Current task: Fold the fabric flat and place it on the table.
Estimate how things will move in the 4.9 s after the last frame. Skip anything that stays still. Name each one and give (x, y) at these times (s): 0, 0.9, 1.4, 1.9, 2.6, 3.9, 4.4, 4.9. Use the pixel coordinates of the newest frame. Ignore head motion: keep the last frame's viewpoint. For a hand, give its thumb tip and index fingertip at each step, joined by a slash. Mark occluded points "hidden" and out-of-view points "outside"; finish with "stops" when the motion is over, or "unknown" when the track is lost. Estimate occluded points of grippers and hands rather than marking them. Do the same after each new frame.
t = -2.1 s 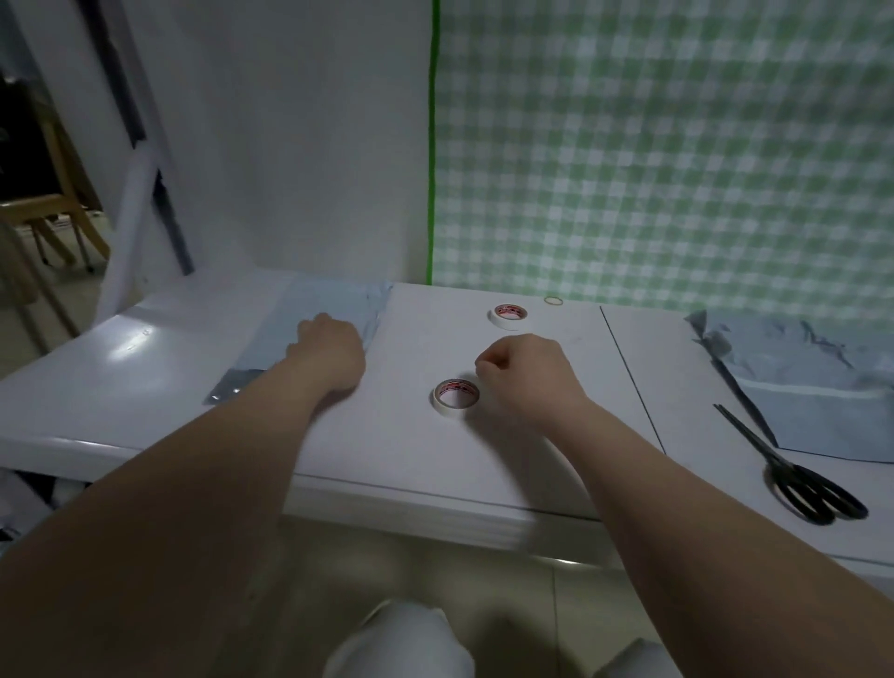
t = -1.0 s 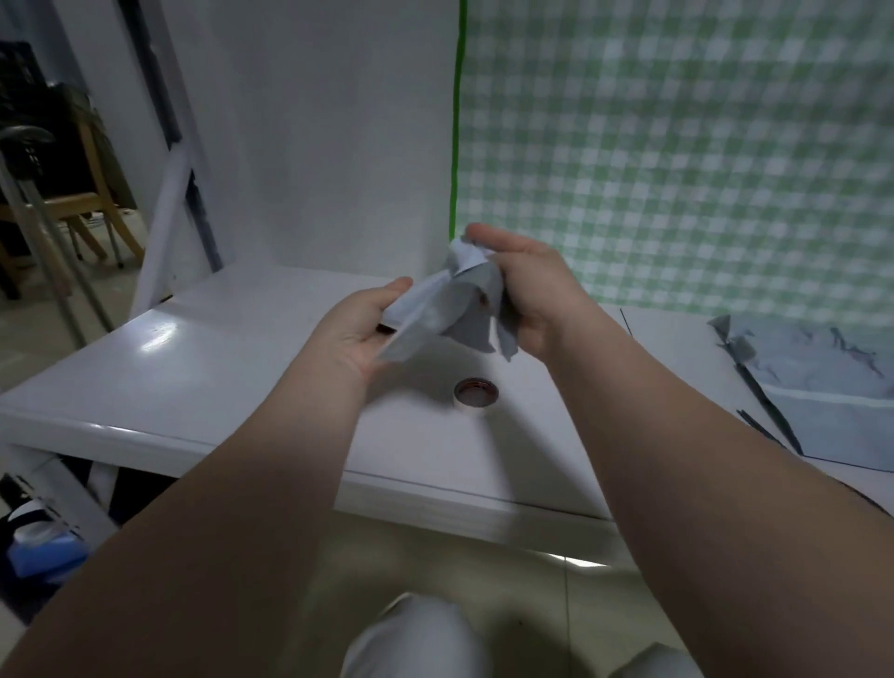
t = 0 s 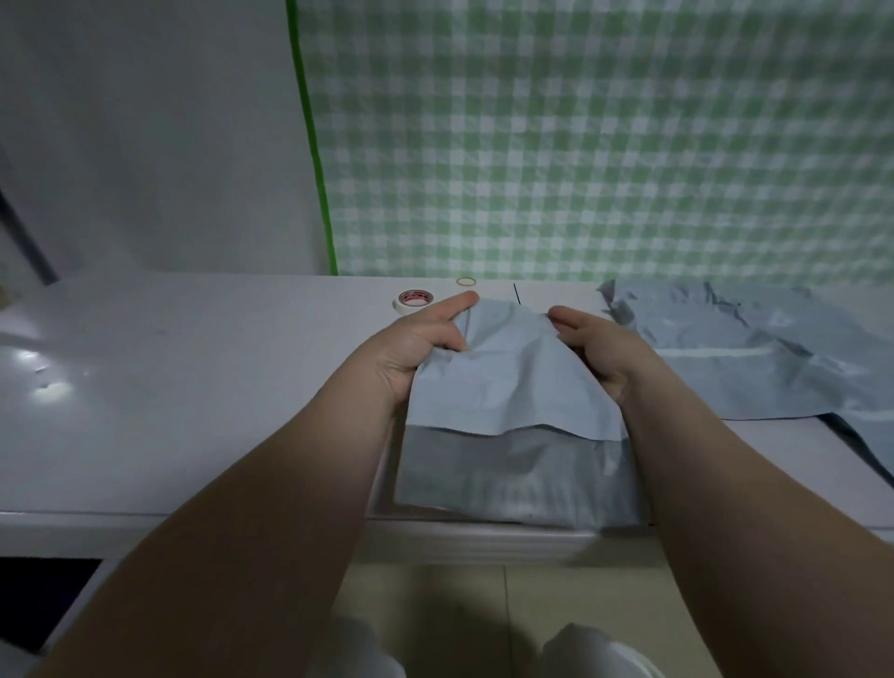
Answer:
gray-blue plastic mailer bag: (514, 405) (492, 466) (496, 444) (498, 440) (505, 456) (511, 428) (499, 415) (498, 411)
left hand: (462, 350)/(483, 301) (484, 378)/(500, 350) (491, 369)/(495, 333) (491, 384)/(489, 345) (485, 529)/(516, 454) (419, 411)/(396, 466) (413, 420)/(404, 443) (417, 445)/(450, 424)
right hand: (552, 351)/(531, 327) (491, 368)/(485, 349) (500, 361)/(498, 345) (501, 389)/(502, 349) (525, 480)/(517, 436) (602, 436)/(617, 486) (599, 425)/(602, 452) (594, 424)/(594, 435)

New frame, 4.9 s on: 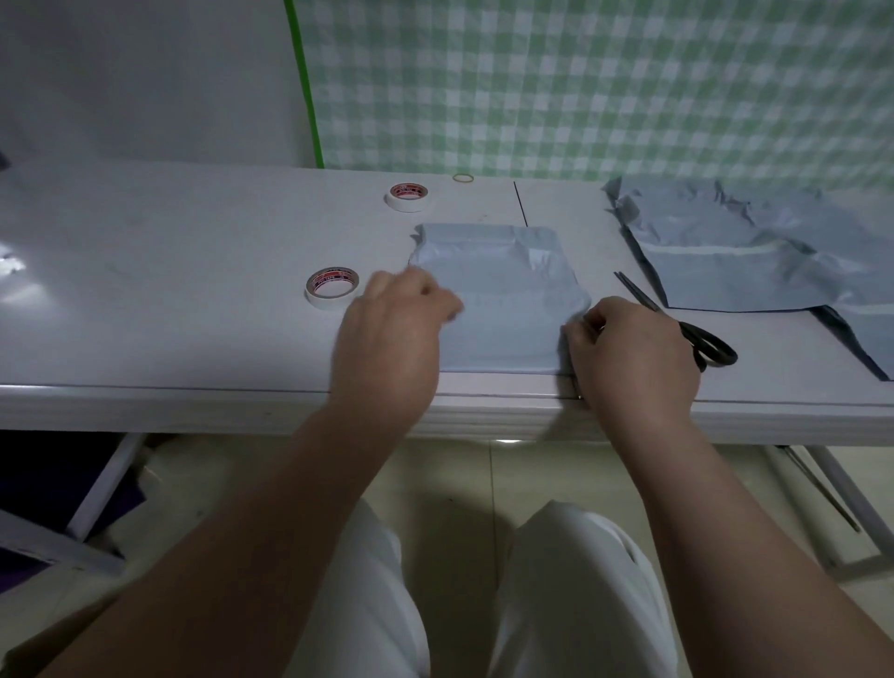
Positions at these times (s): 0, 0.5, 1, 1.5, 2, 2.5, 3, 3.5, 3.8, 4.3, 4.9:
left hand: (414, 327)/(447, 311) (459, 351)/(454, 325) (455, 354)/(451, 328) (455, 352)/(450, 323) (457, 356)/(451, 329) (464, 344)/(465, 291) (469, 345)/(469, 295) (473, 348)/(470, 295) (467, 344)/(467, 293) (490, 371)/(512, 344) (454, 398)/(453, 392)
right hand: (592, 310)/(590, 324) (556, 272)/(579, 240) (454, 299)/(461, 298) (448, 297)/(460, 300) (445, 293)/(460, 298) (502, 274)/(555, 293) (544, 251)/(562, 272) (477, 389)/(491, 366) (528, 387)/(548, 368) (520, 418)/(531, 377) (516, 422)/(537, 391)

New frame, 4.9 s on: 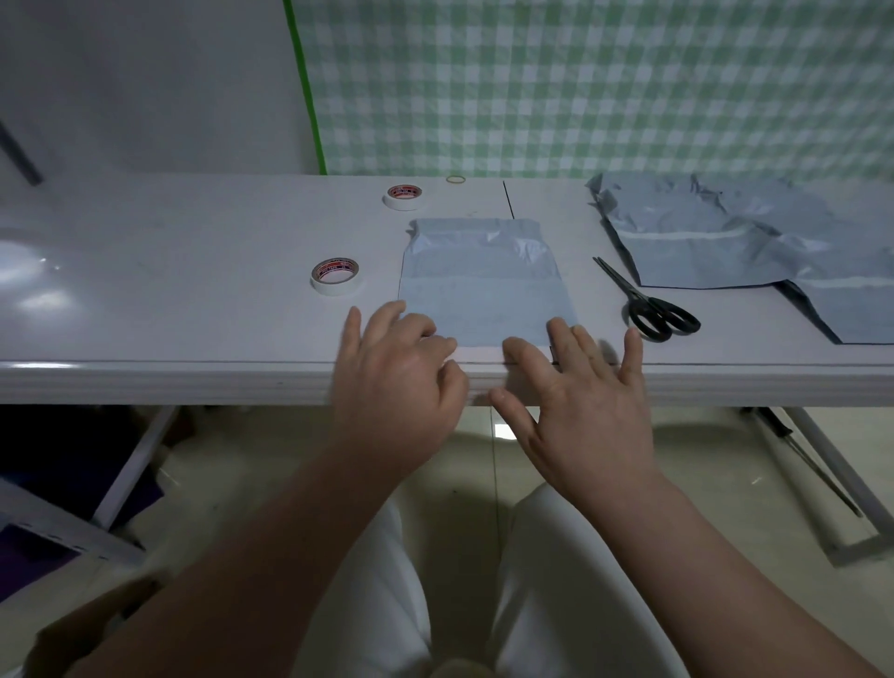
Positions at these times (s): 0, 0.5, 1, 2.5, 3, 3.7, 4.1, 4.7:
gray-blue plastic mailer bag: (483, 282) (485, 286) (488, 283) (469, 247) (470, 246) (472, 246) (467, 240) (465, 242)
left hand: (442, 364)/(443, 363) (387, 357)/(377, 369) (470, 372)/(466, 356) (508, 316)/(561, 300) (509, 318)/(562, 301) (510, 317)/(561, 300) (515, 318)/(566, 305) (500, 323)/(508, 276)
right hand: (498, 384)/(519, 361) (494, 387)/(522, 370) (512, 383)/(542, 367) (559, 291)/(550, 285) (553, 290)/(550, 281) (559, 271)/(573, 279) (543, 227)/(533, 246) (503, 256)/(495, 272)

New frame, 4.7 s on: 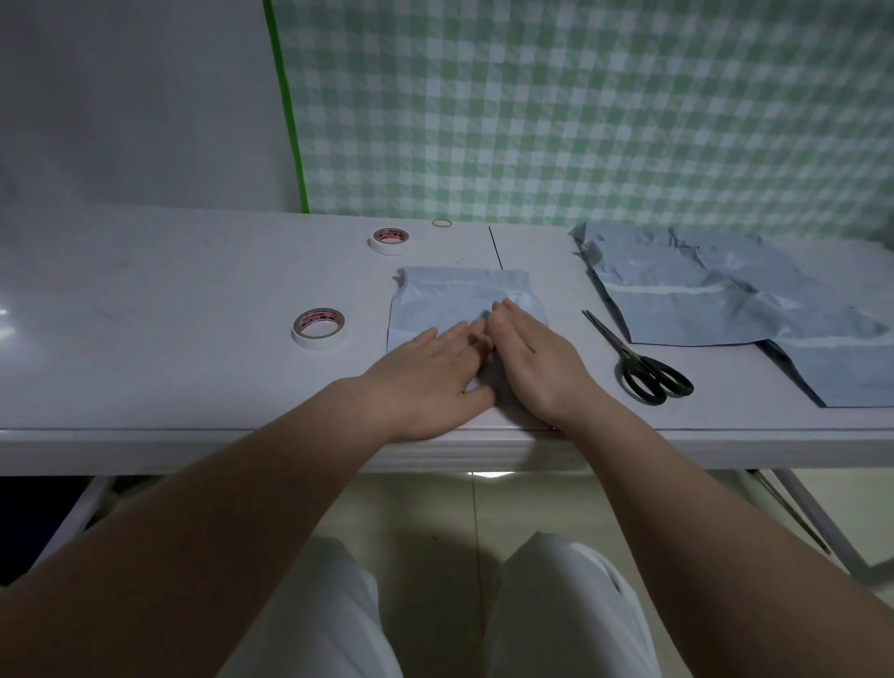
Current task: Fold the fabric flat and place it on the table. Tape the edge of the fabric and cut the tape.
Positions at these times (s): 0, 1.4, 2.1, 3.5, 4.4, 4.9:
gray-blue plastic mailer bag: (468, 315) (467, 334) stops
white tape roll with red core: (320, 328) (320, 328) (441, 326) (496, 409) (500, 417) (495, 386)
left hand: (494, 383)/(500, 330) (399, 361)/(390, 311) (423, 317)/(438, 322) (470, 390)/(509, 354) (507, 436)/(517, 356) (473, 388)/(487, 349)
right hand: (498, 315)/(487, 327) (468, 361)/(516, 318) (424, 362)/(446, 277) (519, 383)/(497, 404) (505, 412)/(494, 422) (496, 394)/(498, 402)

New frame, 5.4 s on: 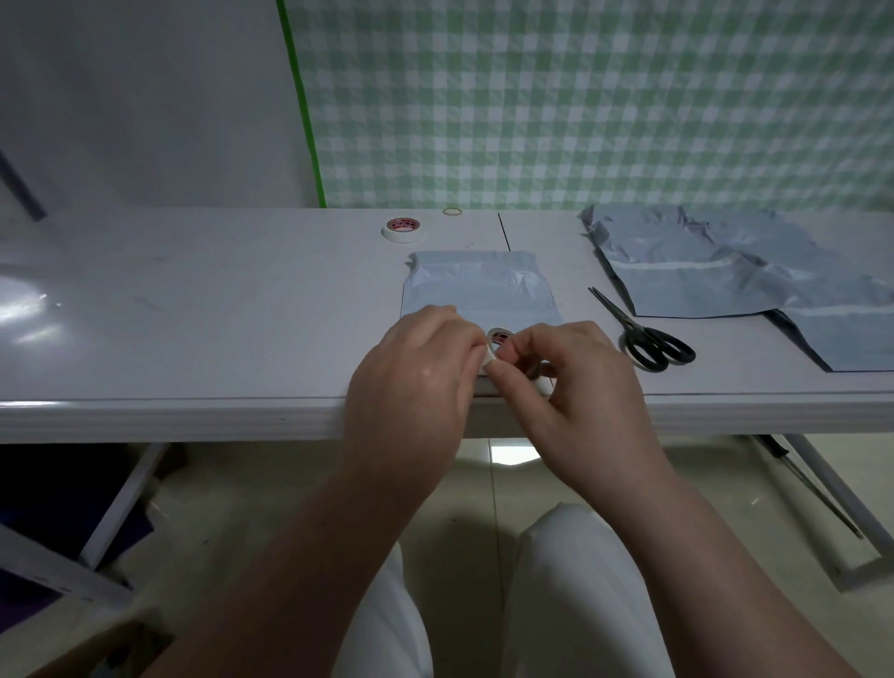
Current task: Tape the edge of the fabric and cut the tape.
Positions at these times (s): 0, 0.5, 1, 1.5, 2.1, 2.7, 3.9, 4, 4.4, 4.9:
white tape roll with red core: (514, 358) (523, 356) (502, 350) (485, 254) (476, 286) (463, 295) (448, 295) (448, 296) (448, 296) (451, 290)
left hand: (469, 336)/(470, 354) (481, 342)/(491, 368) (461, 347)/(456, 357) (425, 255)/(427, 258) (415, 295)/(415, 296) (407, 301)/(408, 301) (401, 300)/(400, 299) (403, 299)/(402, 300) (378, 288)/(382, 292) (456, 334)/(434, 290)
right hand: (487, 359)/(495, 367) (491, 343)/(530, 370) (487, 333)/(511, 363) (458, 215)/(473, 246) (456, 274)/(476, 283) (457, 277)/(468, 287) (443, 279)/(449, 289) (443, 278)/(450, 289) (443, 279)/(450, 290) (423, 285)/(450, 297)

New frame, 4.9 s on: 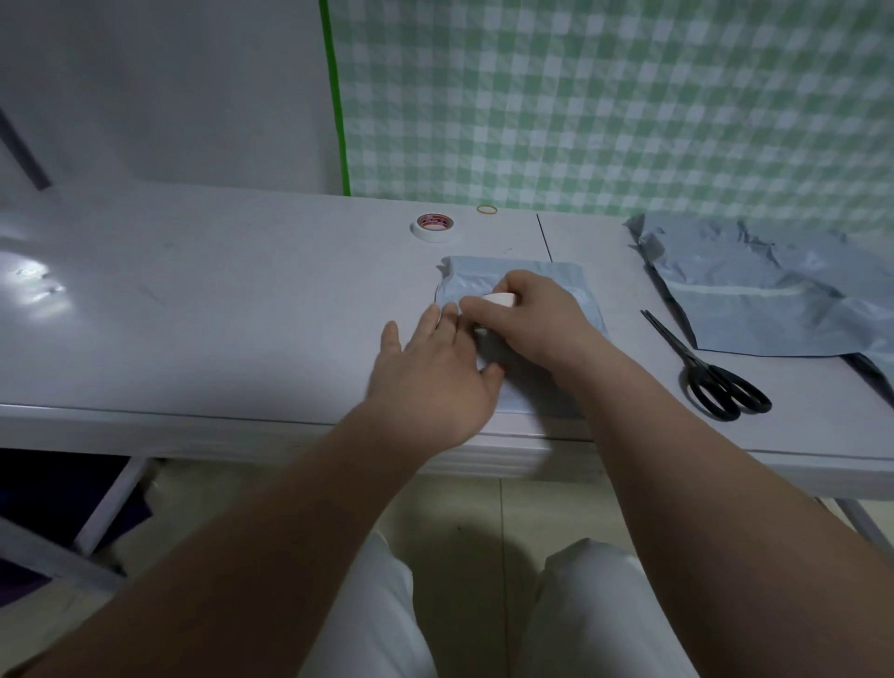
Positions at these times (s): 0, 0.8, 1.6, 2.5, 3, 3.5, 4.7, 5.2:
white tape roll with red core: (493, 306) (494, 302) (517, 302) (515, 307) (536, 308) (532, 310) (563, 312) (558, 308)
left hand: (494, 356)/(470, 302) (499, 356)/(471, 301) (524, 367)/(478, 307) (540, 366)/(486, 303) (543, 365)/(505, 309) (526, 351)/(484, 308) (554, 365)/(505, 308) (560, 365)/(529, 312)
right hand: (461, 298)/(490, 313) (507, 291)/(497, 283) (538, 289)/(534, 265) (542, 299)/(526, 264) (567, 298)/(544, 260) (567, 307)/(534, 256) (603, 303)/(557, 255) (595, 304)/(573, 264)

